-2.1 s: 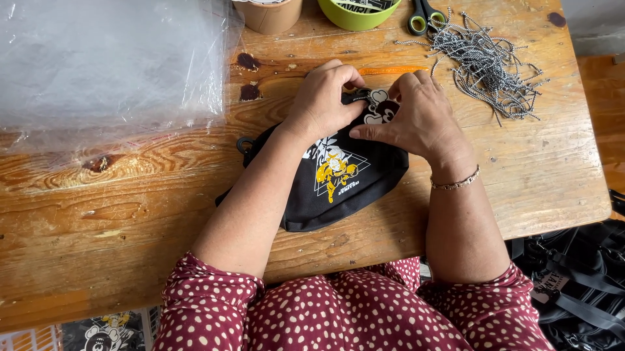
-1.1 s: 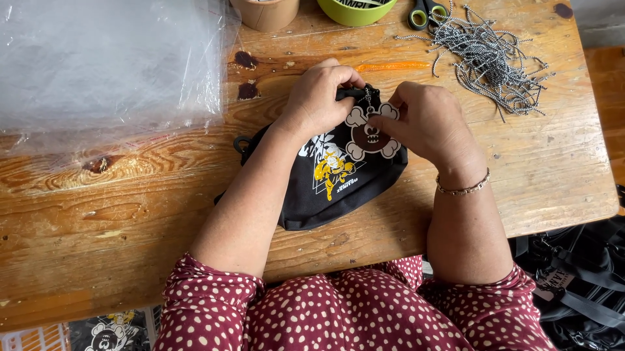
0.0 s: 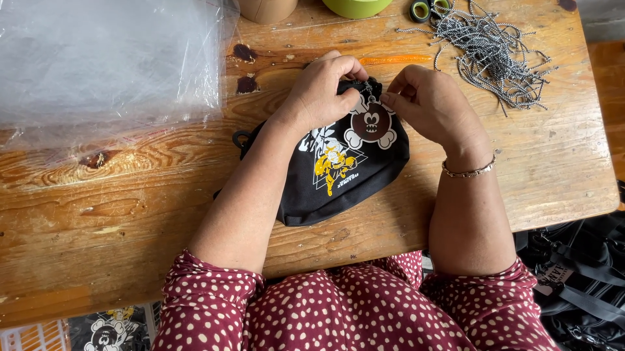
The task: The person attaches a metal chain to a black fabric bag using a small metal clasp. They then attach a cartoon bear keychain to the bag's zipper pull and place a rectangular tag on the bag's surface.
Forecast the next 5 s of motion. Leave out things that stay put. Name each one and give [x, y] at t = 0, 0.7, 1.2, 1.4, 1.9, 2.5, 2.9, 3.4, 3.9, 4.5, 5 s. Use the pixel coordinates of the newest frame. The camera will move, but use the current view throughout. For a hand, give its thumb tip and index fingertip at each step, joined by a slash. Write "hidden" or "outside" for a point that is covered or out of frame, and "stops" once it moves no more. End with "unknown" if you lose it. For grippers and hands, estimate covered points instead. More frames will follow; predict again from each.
black printed fabric pouch: [329, 159] [330, 159] [328, 157] [328, 156] [328, 157] [331, 157] [338, 152] [344, 137] [344, 147] [342, 135] [344, 142]
cartoon crossbones hang tag on a chain: [370, 122] [370, 121] [369, 121] [370, 121] [378, 133] [380, 124] [386, 121] [396, 114] [399, 127] [395, 116] [396, 124]
left hand: [350, 92]/[362, 82] [367, 97]/[368, 83] [347, 116]/[366, 75] [332, 103]/[362, 77] [350, 94]/[358, 86] [353, 91]/[365, 73] [348, 96]/[345, 67] [319, 100]/[325, 95] [328, 118]/[316, 97] [340, 96]/[337, 84] [351, 116]/[336, 88]
right hand: [382, 98]/[393, 100] [407, 69]/[402, 83] [384, 96]/[386, 90] [388, 101]/[386, 91] [388, 106]/[382, 104] [371, 104]/[375, 83] [376, 103]/[383, 76] [379, 92]/[400, 70] [376, 96]/[401, 80] [386, 79]/[403, 67] [383, 82]/[398, 74]

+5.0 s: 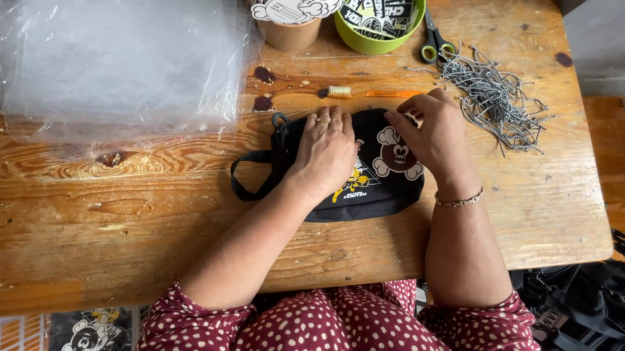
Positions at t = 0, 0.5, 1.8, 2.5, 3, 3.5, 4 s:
rectangular black tag with white lettering: hidden hidden [368, 6] [405, 6] [359, 140] [360, 180] [345, 189]
left hand: [357, 143]/[344, 115] [334, 116]/[333, 100] [359, 47]/[366, 49] [355, 11]/[381, 55] [352, 143]/[352, 137] [334, 188]/[346, 178] [314, 192]/[322, 185]
right hand: [389, 115]/[403, 109] [397, 111]/[401, 105] [387, 22]/[383, 23] [412, 15]/[414, 18] [405, 115]/[404, 106] [388, 170]/[386, 167] [378, 187]/[376, 180]

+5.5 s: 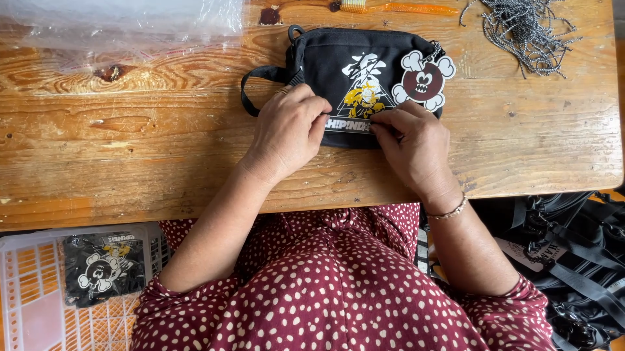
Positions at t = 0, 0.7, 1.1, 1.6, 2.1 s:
cartoon crossbones hang tag on a chain: [423, 81] [423, 81] [423, 81] [421, 78] [421, 117]
rectangular black tag with white lettering: [347, 125] [336, 123] [339, 122] [344, 122] [336, 113]
left hand: [324, 119]/[328, 115] [318, 116]/[321, 108] [319, 121]/[320, 114] [356, 136]/[344, 81] [353, 66]/[336, 36]
right hand: [376, 125]/[375, 118] [357, 126]/[365, 116] [370, 125]/[371, 117] [408, 58]/[411, 38] [432, 84]/[445, 81]

